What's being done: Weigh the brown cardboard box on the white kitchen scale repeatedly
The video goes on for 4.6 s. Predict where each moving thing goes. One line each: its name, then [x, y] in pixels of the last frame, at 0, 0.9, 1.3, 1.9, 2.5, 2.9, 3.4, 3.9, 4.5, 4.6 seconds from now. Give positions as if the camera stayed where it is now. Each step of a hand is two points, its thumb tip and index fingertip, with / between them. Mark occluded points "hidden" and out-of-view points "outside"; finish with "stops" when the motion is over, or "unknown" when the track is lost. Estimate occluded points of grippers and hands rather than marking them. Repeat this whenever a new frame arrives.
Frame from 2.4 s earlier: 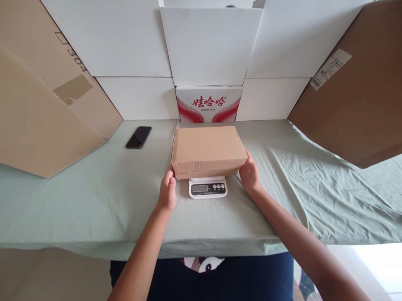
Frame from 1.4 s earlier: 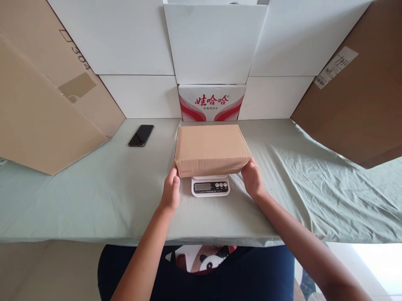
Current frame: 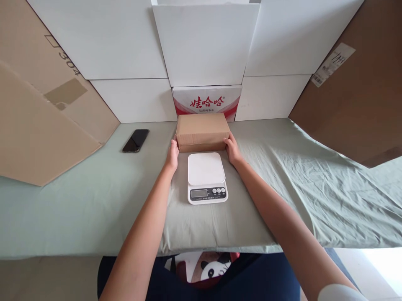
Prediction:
small brown cardboard box: [202, 132] [207, 150] [208, 155] stops
left hand: [170, 139]/[180, 133] [168, 185]/[178, 162] [168, 189]/[178, 166] [170, 185]/[175, 165] [164, 181]/[176, 164] [163, 177]/[176, 161] [165, 176]/[179, 163] stops

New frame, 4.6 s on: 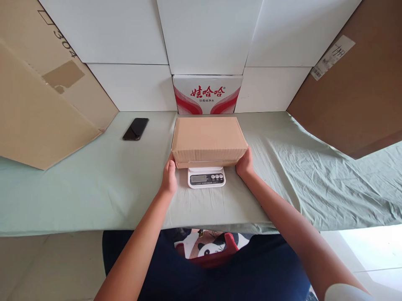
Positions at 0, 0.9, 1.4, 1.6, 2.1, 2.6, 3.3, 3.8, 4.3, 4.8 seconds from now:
small brown cardboard box: [209, 141] [209, 141] [208, 141] [208, 133] [203, 121] [203, 122] [203, 122] [206, 125] [207, 138] [206, 139]
left hand: [170, 161]/[182, 150] [170, 162]/[182, 150] [175, 170]/[175, 147] [176, 155]/[178, 137] [176, 128]/[183, 123] [172, 128]/[176, 122] [173, 130]/[181, 123] [174, 152]/[178, 134] [171, 171]/[178, 147] [169, 171]/[179, 151]
right hand: [246, 142]/[235, 135] [245, 142]/[233, 136] [242, 155]/[238, 139] [237, 144]/[237, 127] [223, 123]/[224, 113] [226, 123]/[228, 116] [219, 130]/[220, 120] [226, 143]/[233, 121] [234, 161]/[239, 138] [233, 161]/[237, 139]

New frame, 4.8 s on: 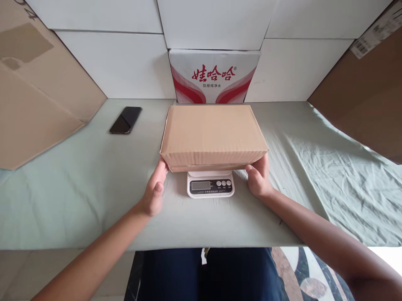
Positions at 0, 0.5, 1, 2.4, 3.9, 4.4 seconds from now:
small brown cardboard box: [213, 137] [215, 138] [215, 137] [212, 107] [210, 104] [215, 140]
right hand: [248, 166]/[254, 137] [248, 165]/[254, 137] [249, 165]/[257, 135] [243, 127]/[247, 105] [234, 132]/[245, 107] unknown

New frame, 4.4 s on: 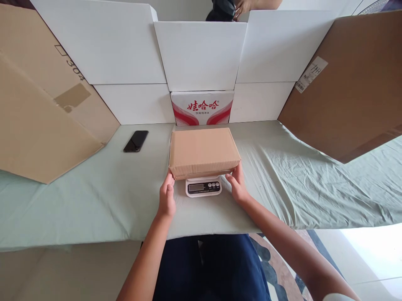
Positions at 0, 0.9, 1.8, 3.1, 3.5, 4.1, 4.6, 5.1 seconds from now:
small brown cardboard box: [203, 152] [203, 152] [203, 138] [200, 134] [197, 129] [202, 152] stops
left hand: [168, 183]/[175, 165] [164, 181]/[167, 162] [167, 159]/[174, 147] [169, 138]/[175, 136] [172, 141]/[179, 136] [165, 183]/[175, 163] [166, 182]/[174, 161] [163, 181]/[167, 159]

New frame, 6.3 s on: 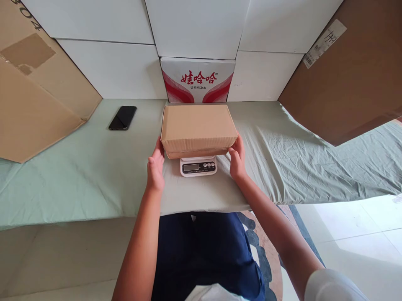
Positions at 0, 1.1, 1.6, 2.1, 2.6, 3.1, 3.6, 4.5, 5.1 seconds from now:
small brown cardboard box: [199, 130] [200, 129] [196, 99] [194, 111] [194, 111] [195, 110] [195, 110] [199, 128] [200, 131]
left hand: [148, 158]/[164, 138] [153, 163]/[168, 142] [158, 118]/[170, 111] [158, 116]/[165, 113] [158, 116]/[164, 112] [166, 118]/[172, 112] [168, 118]/[173, 113] [165, 167]/[165, 141] [166, 163]/[165, 141]
right hand: [230, 147]/[231, 130] [226, 147]/[225, 134] [217, 119]/[226, 99] [217, 117]/[220, 106] [225, 116]/[229, 109] [218, 120]/[219, 108] [214, 122]/[214, 109] [219, 153]/[228, 131] [220, 152]/[230, 130]

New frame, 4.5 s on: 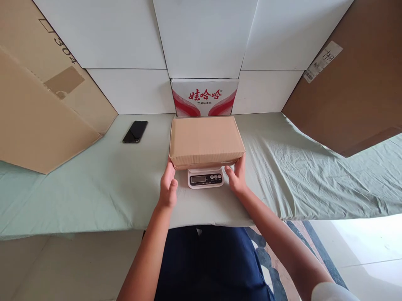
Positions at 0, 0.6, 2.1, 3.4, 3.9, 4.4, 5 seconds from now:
small brown cardboard box: [206, 142] [207, 144] [206, 145] [205, 119] [202, 125] stops
left hand: [174, 180]/[174, 155] [175, 176]/[174, 154] [165, 174]/[166, 153] [174, 130]/[181, 125] [153, 130]/[159, 124] [154, 130]/[159, 125] [159, 129]/[165, 124]
right hand: [226, 166]/[234, 144] [226, 165]/[236, 143] [243, 154]/[245, 141] [224, 131]/[228, 115] [239, 126]/[246, 117] [250, 129]/[255, 122] [245, 128]/[248, 121]

